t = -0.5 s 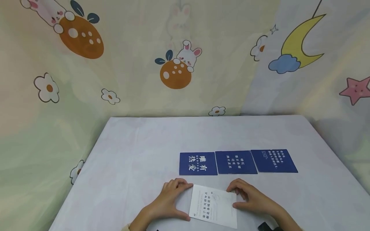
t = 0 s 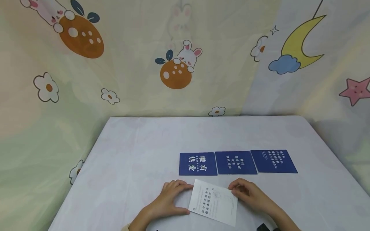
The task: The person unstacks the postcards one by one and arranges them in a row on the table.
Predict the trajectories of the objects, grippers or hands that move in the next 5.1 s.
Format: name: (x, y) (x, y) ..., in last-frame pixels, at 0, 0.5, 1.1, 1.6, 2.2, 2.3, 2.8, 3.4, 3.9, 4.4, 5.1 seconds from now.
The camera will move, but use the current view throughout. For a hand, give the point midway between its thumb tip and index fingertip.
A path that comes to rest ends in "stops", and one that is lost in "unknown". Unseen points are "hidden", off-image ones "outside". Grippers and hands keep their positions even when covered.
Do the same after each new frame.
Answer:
white postcard: (213, 202) (207, 196) (199, 189) (194, 181) (184, 174) (182, 172) (175, 170) (169, 168) (163, 165) stops
left hand: (193, 200) (191, 192) (186, 184) (180, 179) (171, 175) (170, 174) (163, 172) (157, 171) (151, 170) stops
right hand: (232, 192) (227, 188) (220, 183) (218, 178) (208, 173) (206, 173) (198, 174) (190, 172) (182, 169) (179, 168) (178, 167)

